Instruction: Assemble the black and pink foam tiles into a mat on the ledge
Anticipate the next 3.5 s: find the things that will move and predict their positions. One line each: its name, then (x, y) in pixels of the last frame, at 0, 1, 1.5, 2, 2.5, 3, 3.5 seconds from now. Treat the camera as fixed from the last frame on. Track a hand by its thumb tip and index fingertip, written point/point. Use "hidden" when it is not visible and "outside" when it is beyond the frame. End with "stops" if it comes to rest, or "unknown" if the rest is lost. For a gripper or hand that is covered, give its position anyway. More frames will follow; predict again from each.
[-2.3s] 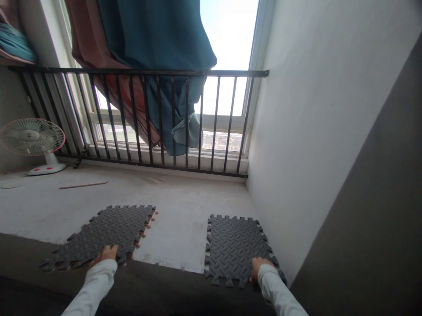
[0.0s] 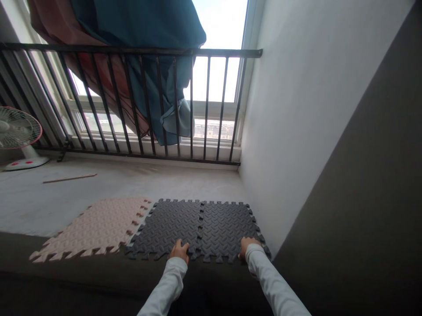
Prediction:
left hand: (183, 257)/(188, 245) (201, 253)/(206, 238) unknown

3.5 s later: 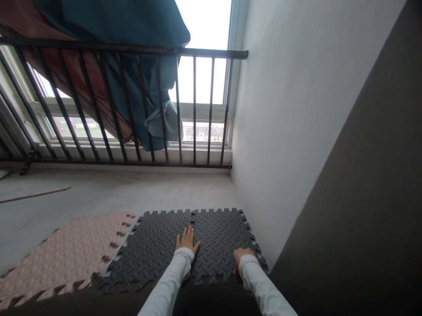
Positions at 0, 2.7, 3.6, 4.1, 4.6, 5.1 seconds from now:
pink foam tile: (66, 255) (76, 245) (218, 211) (216, 210) (215, 198) (215, 195)
left hand: (198, 241)/(192, 229) (95, 254)/(100, 260) (186, 257)/(173, 242) (187, 263)/(175, 244) (187, 262)/(176, 244) unknown
right hand: (238, 283)/(235, 256) (238, 279)/(233, 255) (239, 282)/(234, 254) (226, 235)/(226, 227) (220, 217)/(221, 214) (220, 214)/(222, 208)

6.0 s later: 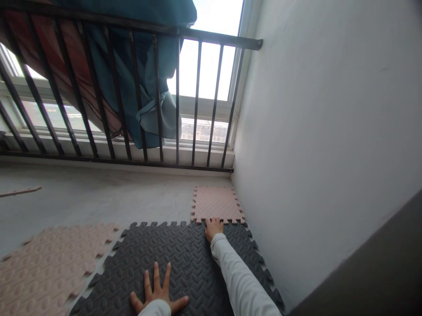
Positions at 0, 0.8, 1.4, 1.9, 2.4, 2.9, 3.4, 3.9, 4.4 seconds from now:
right hand: (207, 228)/(206, 222) (206, 229)/(205, 221) (198, 231)/(197, 220) (203, 231)/(212, 220) (212, 228)/(221, 219) (224, 224)/(236, 218) (206, 229)/(212, 218) (188, 227)/(195, 219) (193, 222)/(201, 213)

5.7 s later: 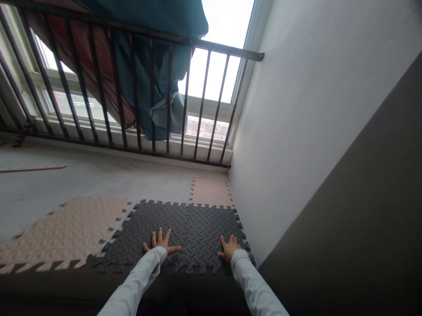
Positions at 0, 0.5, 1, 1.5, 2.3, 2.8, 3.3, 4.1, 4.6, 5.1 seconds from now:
pink foam tile: (69, 230) (70, 222) (71, 215) (154, 175) (171, 184) stops

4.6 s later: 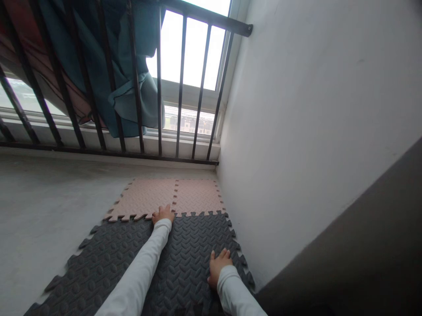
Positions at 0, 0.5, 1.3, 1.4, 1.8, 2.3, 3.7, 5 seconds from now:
left hand: (173, 211)/(169, 208) (173, 210)/(170, 208) (170, 211)/(172, 207) (169, 211)/(172, 207) (175, 216)/(170, 207) (172, 221)/(169, 212) (155, 222)/(149, 215) (147, 217)/(140, 215)

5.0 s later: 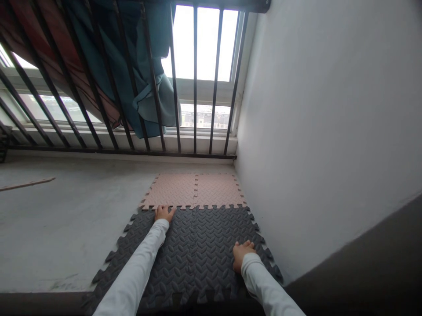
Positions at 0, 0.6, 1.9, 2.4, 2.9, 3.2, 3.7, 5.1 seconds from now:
left hand: (173, 208)/(168, 207) (162, 209)/(159, 205) (160, 214)/(159, 208) (151, 213)/(149, 207) (149, 216)/(148, 209) (149, 215)/(150, 208) (164, 219)/(159, 208) (163, 222)/(160, 209)
right hand: (237, 270)/(238, 242) (237, 270)/(238, 242) (237, 269)/(238, 243) (237, 269)/(238, 242) (237, 268)/(238, 242) (237, 269)/(238, 243) (235, 268)/(237, 240) (190, 185)/(197, 179)

